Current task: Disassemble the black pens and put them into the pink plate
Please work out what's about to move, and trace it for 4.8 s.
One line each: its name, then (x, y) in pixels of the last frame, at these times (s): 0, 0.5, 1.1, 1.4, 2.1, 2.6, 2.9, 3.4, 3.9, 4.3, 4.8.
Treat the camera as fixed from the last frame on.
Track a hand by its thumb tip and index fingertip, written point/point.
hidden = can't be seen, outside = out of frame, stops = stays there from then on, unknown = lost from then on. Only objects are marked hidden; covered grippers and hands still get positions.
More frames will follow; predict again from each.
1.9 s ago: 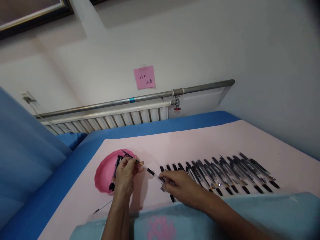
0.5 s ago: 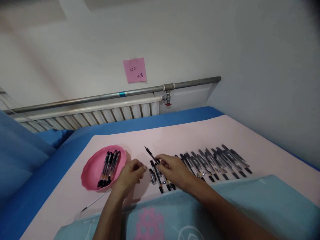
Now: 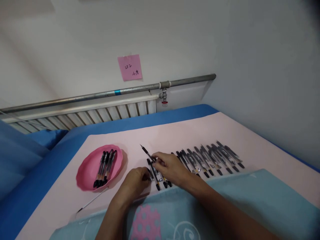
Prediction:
clear pen with black grip: (150, 157) (150, 157) (144, 168) (144, 168) (145, 167) (145, 165) (145, 165) (143, 162) stops
left hand: (145, 182)/(151, 181) (143, 179)/(146, 181) (128, 156)/(127, 152) (129, 155)/(128, 152) (134, 155)/(131, 152) (135, 154)/(133, 156) (136, 154)/(133, 155) (130, 154)/(129, 154) (129, 154)/(128, 154) (129, 153)/(128, 153) (130, 152)/(129, 154)
right hand: (156, 163)/(150, 157) (156, 163)/(150, 158) (152, 174)/(145, 173) (152, 175)/(145, 174) (152, 173)/(148, 175) (150, 171)/(144, 170) (150, 169)/(144, 169) (150, 166)/(148, 166) (151, 165)/(150, 166) (151, 164)/(151, 167) (150, 166)/(150, 165)

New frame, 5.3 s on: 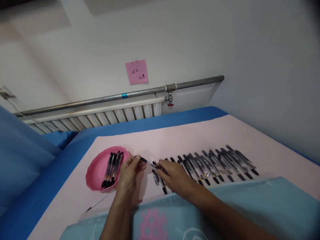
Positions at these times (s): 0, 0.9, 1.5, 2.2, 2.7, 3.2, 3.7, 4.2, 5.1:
clear pen with black grip: (151, 165) (158, 156) (149, 166) (150, 162) (101, 163) (108, 165) (105, 170) stops
clear pen with black grip: (161, 180) (161, 180) (161, 180) (161, 180) (161, 180) (161, 180) (158, 176) (155, 159) (163, 152)
thin black ink refill: hidden hidden hidden hidden hidden hidden hidden (162, 183) (154, 172)
clear and black pen cap: (155, 177) (144, 165) (130, 155) (141, 154) hidden hidden hidden hidden hidden
left hand: (141, 155)/(139, 157) (145, 166)/(143, 167) (128, 155)/(128, 153) (147, 156)/(145, 156) (102, 157)/(102, 156) (111, 155)/(110, 153) (158, 178)/(156, 180) (159, 165)/(158, 168) (152, 176)/(151, 181)
right hand: (157, 170)/(156, 173) (162, 160)/(162, 164) (156, 170)/(156, 174) (155, 170)/(154, 173) (155, 169)/(153, 171) (161, 162)/(158, 164) (168, 155)/(164, 157) (160, 170)/(155, 164) (166, 162)/(162, 158)

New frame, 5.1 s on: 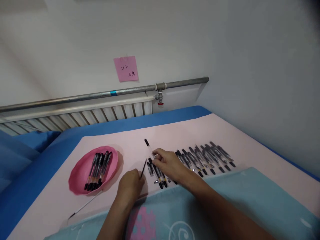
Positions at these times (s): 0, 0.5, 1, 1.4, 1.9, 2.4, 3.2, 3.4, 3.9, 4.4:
clear pen with black grip: (150, 150) (141, 167) (140, 169) (140, 168) (139, 169) (137, 169) (144, 155) (147, 152) (146, 152) (140, 167)
thin black ink refill: (143, 170) (115, 154) (118, 155) (117, 155) (115, 154) (113, 153) (133, 138) (138, 137) (137, 139) (125, 156)
left hand: (142, 175)/(140, 180) (122, 155)/(120, 157) (125, 155)/(122, 157) (125, 155)/(122, 157) (123, 155)/(121, 157) (122, 154)/(120, 156) (136, 161)/(136, 164) (153, 179)/(155, 180) (149, 175)/(150, 176) (115, 155)/(114, 154)
right hand: (154, 160)/(151, 156) (151, 174)/(146, 174) (151, 176)/(145, 175) (153, 174)/(149, 176) (151, 174)/(147, 175) (148, 176)/(144, 175) (150, 162)/(146, 160) (152, 159)/(148, 155) (152, 160)/(147, 156) (151, 170)/(146, 171)

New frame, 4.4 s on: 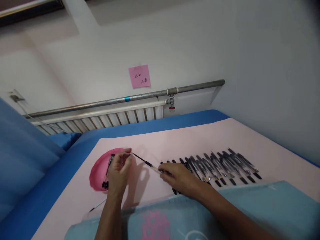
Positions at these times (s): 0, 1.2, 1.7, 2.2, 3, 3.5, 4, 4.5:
clear pen with black grip: (155, 169) (156, 170) (155, 168) (153, 171) (154, 171) (154, 169) (155, 170) (167, 152)
left hand: (131, 157)/(129, 156) (141, 165)/(141, 162) (143, 159)/(140, 159) (144, 157)/(143, 159) (145, 158)/(144, 160) (145, 158)/(146, 159) (146, 158)/(146, 159) (160, 169)/(158, 170)
right hand: (164, 174)/(160, 175) (165, 172)/(161, 172) (162, 174)/(158, 173) (159, 177)/(155, 178) (160, 177)/(158, 180) (160, 175)/(160, 180) (161, 177)/(158, 180) (170, 157)/(166, 159)

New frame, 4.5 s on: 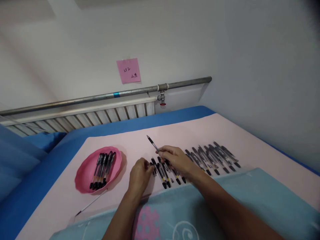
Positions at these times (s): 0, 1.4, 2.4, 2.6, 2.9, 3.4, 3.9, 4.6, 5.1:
clear pen with black grip: (157, 148) (145, 166) (93, 160) (97, 165) (98, 166) (95, 171) stops
clear pen with black grip: (159, 173) (159, 173) (159, 173) (159, 173) (159, 173) (159, 173) (150, 170) (158, 150) (157, 150)
clear and black pen cap: (153, 168) (125, 155) hidden hidden hidden hidden hidden hidden hidden
left hand: (151, 165)/(149, 166) (125, 155)/(125, 154) (94, 155)/(94, 154) (99, 160)/(99, 159) (103, 160)/(103, 161) (155, 168)/(153, 171) (150, 172)/(148, 173) (157, 171)/(155, 172) (156, 171)/(152, 172)
right hand: (159, 153)/(156, 155) (152, 171)/(148, 171) (150, 167)/(147, 166) (151, 167)/(148, 167) (152, 166)/(149, 167) (162, 155)/(159, 157) (162, 157)/(159, 159) (162, 158)/(158, 154) (162, 158)/(158, 154)

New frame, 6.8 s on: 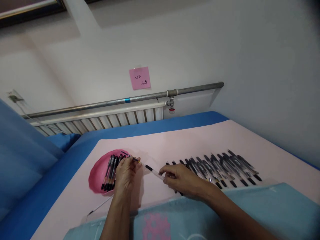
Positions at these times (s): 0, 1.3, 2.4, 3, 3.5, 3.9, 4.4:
clear pen with black grip: (157, 173) (160, 171) (159, 169) (163, 161) (168, 155) (164, 160) (158, 170)
thin black ink refill: (130, 157) (135, 156) (134, 154) (147, 145) hidden hidden hidden
left hand: (133, 156)/(132, 157) (144, 157)/(141, 159) (143, 157)/(140, 158) (152, 161)/(152, 157) (175, 188)/(175, 190) (157, 169)/(157, 168) (142, 158)/(141, 156)
right hand: (166, 180)/(159, 178) (170, 175)/(161, 174) (167, 173)/(159, 169) (167, 167)/(161, 163) (169, 162)/(165, 158) (167, 167)/(162, 163) (166, 175)/(159, 173)

